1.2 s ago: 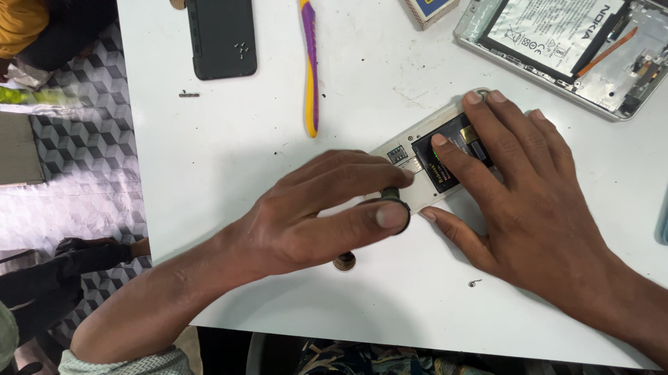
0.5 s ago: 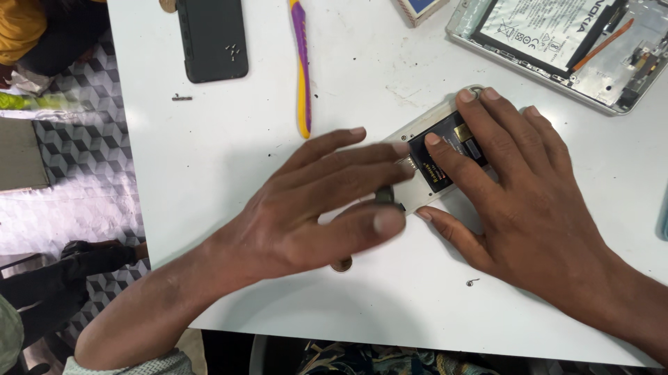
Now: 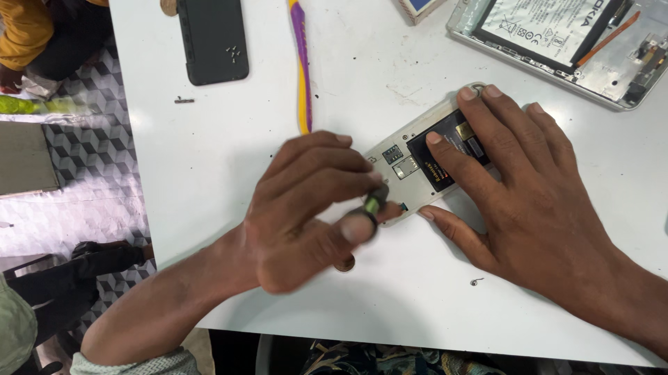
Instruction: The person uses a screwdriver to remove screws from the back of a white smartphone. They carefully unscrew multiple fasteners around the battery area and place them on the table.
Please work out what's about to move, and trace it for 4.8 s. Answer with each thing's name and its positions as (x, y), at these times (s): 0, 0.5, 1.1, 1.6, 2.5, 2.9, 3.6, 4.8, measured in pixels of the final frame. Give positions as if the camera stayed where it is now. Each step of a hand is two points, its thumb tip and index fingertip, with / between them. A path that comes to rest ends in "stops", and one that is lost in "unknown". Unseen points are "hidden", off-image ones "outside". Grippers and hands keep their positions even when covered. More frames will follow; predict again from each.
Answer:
green and black screwdriver: (373, 205) (374, 200) (374, 203) (358, 201) (365, 197) (384, 223) (365, 210) (353, 208)
left hand: (397, 222)/(390, 208) (390, 222)/(384, 190) (392, 225)/(388, 211) (392, 220)/(366, 203) (389, 221)/(368, 197) (389, 225)/(369, 234) (395, 230)/(365, 223) (381, 228)/(361, 200)

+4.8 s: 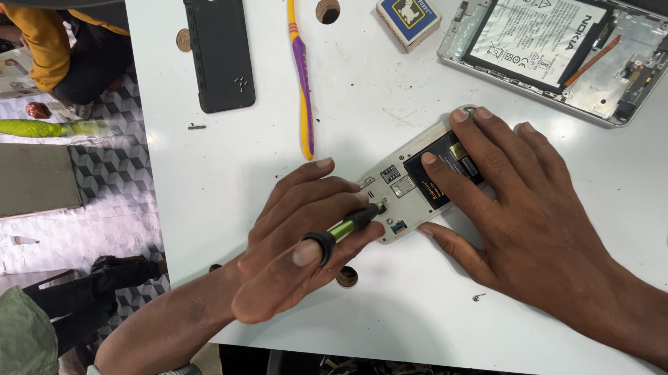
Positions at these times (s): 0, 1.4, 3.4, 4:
green and black screwdriver: (344, 228) (169, 93) (180, 125) (270, 197)
white smartphone with exposed black battery: (425, 174) (418, 182) hidden (408, 181)
left hand: (376, 245)/(343, 224) (210, 84)/(171, 57) (242, 131)/(165, 94) (299, 200)/(216, 180)

